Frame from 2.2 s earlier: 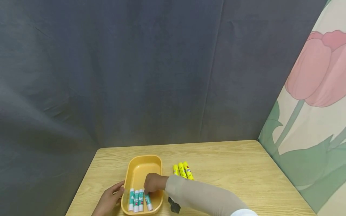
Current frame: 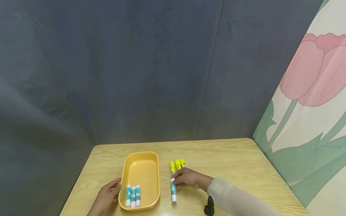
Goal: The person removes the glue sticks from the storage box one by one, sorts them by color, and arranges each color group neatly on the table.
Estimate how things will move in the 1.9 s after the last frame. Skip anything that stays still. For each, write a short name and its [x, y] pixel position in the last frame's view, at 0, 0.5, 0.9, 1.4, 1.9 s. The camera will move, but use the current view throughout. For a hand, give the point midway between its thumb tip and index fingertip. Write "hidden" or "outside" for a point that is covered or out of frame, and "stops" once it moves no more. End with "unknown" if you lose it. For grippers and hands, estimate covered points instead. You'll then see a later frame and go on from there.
teal and white glue stick: [174, 190] [176, 197] stops
right hand: [176, 181] [177, 189] stops

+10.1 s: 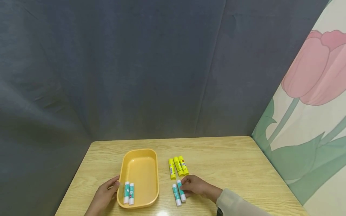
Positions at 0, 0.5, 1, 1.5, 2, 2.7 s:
right hand: [184, 186] [185, 188] [185, 188] [186, 186] [179, 178] [152, 180]

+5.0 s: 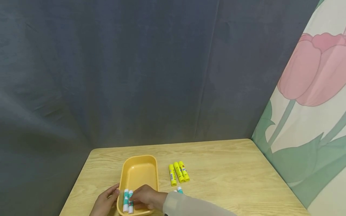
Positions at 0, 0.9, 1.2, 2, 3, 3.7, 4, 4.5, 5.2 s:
teal and white glue stick: [131, 202] [129, 202] [129, 203] [129, 202] [132, 190] [159, 178] [171, 181] [181, 185] [186, 189]
right hand: [134, 198] [133, 200] [132, 201] [132, 201] [136, 186] [163, 174] [175, 176] [185, 181] [189, 185]

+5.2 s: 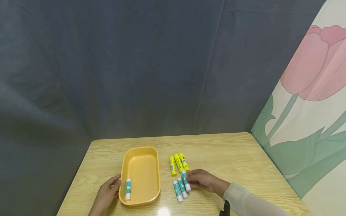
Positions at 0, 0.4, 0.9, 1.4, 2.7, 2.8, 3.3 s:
teal and white glue stick: [186, 181] [187, 183] [188, 185] [187, 186] [185, 189] stops
right hand: [189, 177] [190, 178] [191, 180] [190, 182] [186, 174] [183, 174] [155, 179]

